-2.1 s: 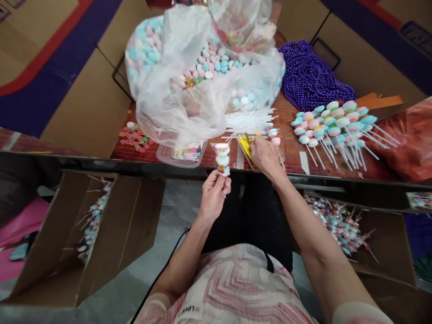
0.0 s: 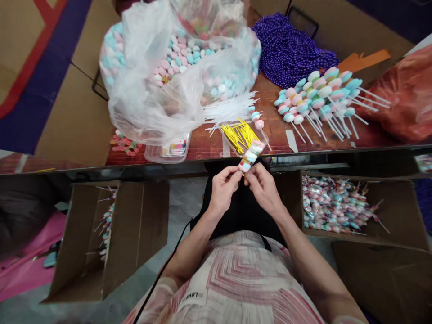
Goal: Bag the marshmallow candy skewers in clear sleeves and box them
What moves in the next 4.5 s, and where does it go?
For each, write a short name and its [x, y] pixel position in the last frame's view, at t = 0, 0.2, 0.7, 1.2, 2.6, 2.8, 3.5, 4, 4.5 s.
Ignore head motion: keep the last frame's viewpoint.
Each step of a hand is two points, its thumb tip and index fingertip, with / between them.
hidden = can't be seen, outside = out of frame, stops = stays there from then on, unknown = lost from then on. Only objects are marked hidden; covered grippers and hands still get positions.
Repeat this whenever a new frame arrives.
sleeved marshmallow skewer: [250, 157] [242, 155] [249, 153] [263, 184] hidden hidden hidden hidden hidden
clear printed candy sleeve: hidden hidden hidden hidden hidden [214, 157] [237, 176] [235, 167] [239, 147]
left hand: [244, 171]/[242, 170] [243, 169]/[241, 171] [250, 170]/[249, 171] [261, 178]/[266, 199] [173, 136]/[173, 136] [210, 154]/[208, 160] [238, 168]/[235, 177] [232, 159]/[227, 163] [235, 140]/[232, 146]
right hand: [247, 173]/[247, 178] [249, 177]/[242, 175] [250, 175]/[245, 178] [269, 186]/[265, 191] [252, 182]/[252, 180] [231, 179]/[232, 173] [250, 172]/[248, 184] [256, 163]/[260, 180] [265, 143]/[263, 150]

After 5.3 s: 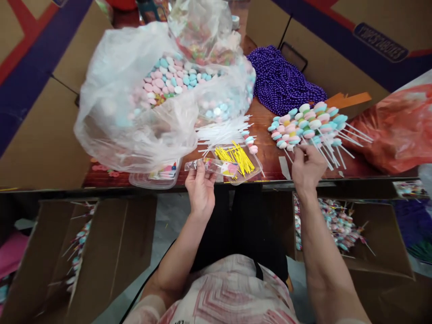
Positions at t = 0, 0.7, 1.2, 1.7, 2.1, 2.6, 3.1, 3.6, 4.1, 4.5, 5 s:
clear printed candy sleeve: [212, 167] [205, 175] [206, 176] [278, 120] [280, 127] [281, 130] [260, 129] [244, 148] [257, 138] [267, 130] hidden
pastel marshmallow skewer: hidden [260, 179] hidden hidden hidden hidden [304, 148] [272, 174] [285, 168] [290, 165] [293, 167]
left hand: [204, 159]/[202, 162] [198, 169]/[198, 170] [200, 170]/[198, 174] [284, 110]/[279, 114] [283, 114]/[278, 118] [284, 117]/[279, 120] [254, 111]/[251, 119] [228, 136]/[234, 140] unknown
right hand: [296, 150]/[291, 151] [276, 196]/[271, 198] [306, 146]/[299, 146] [303, 141]/[299, 144] [303, 140]/[298, 145] [295, 141]/[290, 143] [307, 166]/[299, 169] [283, 192]/[277, 192] [290, 185]/[284, 188] [296, 182]/[289, 184] [302, 181]/[296, 182]

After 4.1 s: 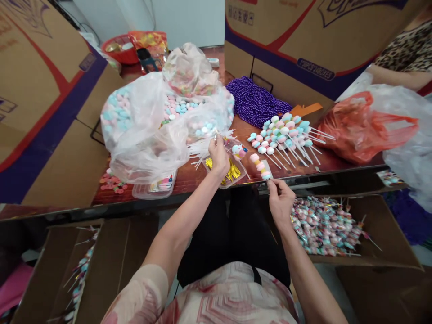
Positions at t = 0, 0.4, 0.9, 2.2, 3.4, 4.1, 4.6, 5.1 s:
clear printed candy sleeve: [237, 146] [244, 139] hidden [242, 167] [234, 183] [225, 169] [221, 167] [226, 172]
pastel marshmallow skewer: [261, 167] [267, 165] [269, 166] [272, 163] [272, 163] [271, 163] [253, 176] [240, 182]
right hand: [270, 182]/[267, 185] [276, 180]/[272, 182] [281, 178]/[277, 180] [252, 182]/[251, 179] [254, 181]/[253, 195] [282, 176]/[280, 180] [271, 190]/[268, 194] [261, 193]/[259, 199]

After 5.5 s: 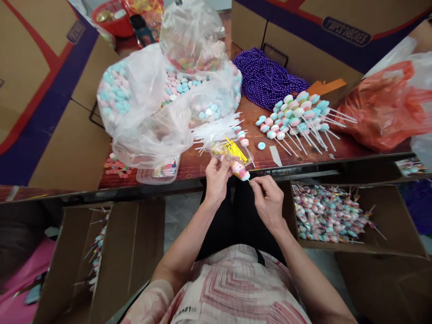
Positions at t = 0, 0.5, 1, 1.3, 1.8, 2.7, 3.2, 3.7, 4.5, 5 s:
clear printed candy sleeve: [229, 159] [225, 164] [205, 163] [176, 159] [197, 161] [204, 159] [210, 158] [214, 159] [225, 164] [230, 163]
pastel marshmallow skewer: [237, 167] [225, 164] [204, 163] [175, 159] [195, 161] [203, 159] [209, 158] [213, 159] [224, 164] [230, 163]
yellow twist tie: hidden hidden hidden hidden hidden [234, 153] [208, 170] [210, 173] [220, 182] [230, 185]
left hand: [233, 155]/[231, 157] [227, 162]/[230, 164] [218, 174]/[221, 171] [190, 172]/[197, 169] [198, 170]/[199, 172] [202, 166]/[203, 168] [208, 168]/[204, 169] [209, 174]/[209, 180] [218, 178]/[218, 178] [229, 181]/[226, 184]
right hand: [253, 181]/[249, 186] [241, 189]/[241, 196] [221, 185]/[222, 190] [216, 174]/[219, 185] [228, 157]/[228, 157] [234, 152]/[231, 154] [210, 172]/[215, 177] [207, 173]/[218, 180] [221, 180]/[225, 183] [233, 185]/[232, 187]

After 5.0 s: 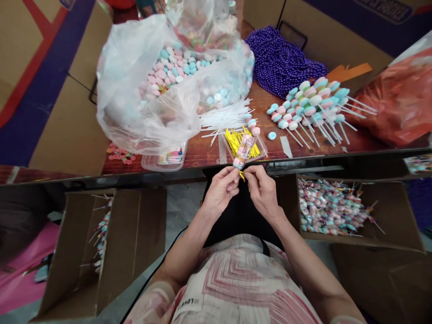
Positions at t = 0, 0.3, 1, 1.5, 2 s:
clear printed candy sleeve: [244, 152] [256, 153] [299, 191] hidden hidden
pastel marshmallow skewer: [244, 152] [256, 155] [299, 194] hidden hidden
yellow twist tie: [242, 175] [254, 179] hidden hidden hidden
left hand: [242, 170]/[238, 174] [258, 176]/[249, 177] [306, 202]/[299, 211] [285, 182]/[292, 182] [175, 150]/[177, 149]
right hand: [246, 175]/[244, 177] [258, 181]/[249, 180] [308, 208]/[297, 210] [315, 202]/[310, 203] [268, 147]/[264, 147]

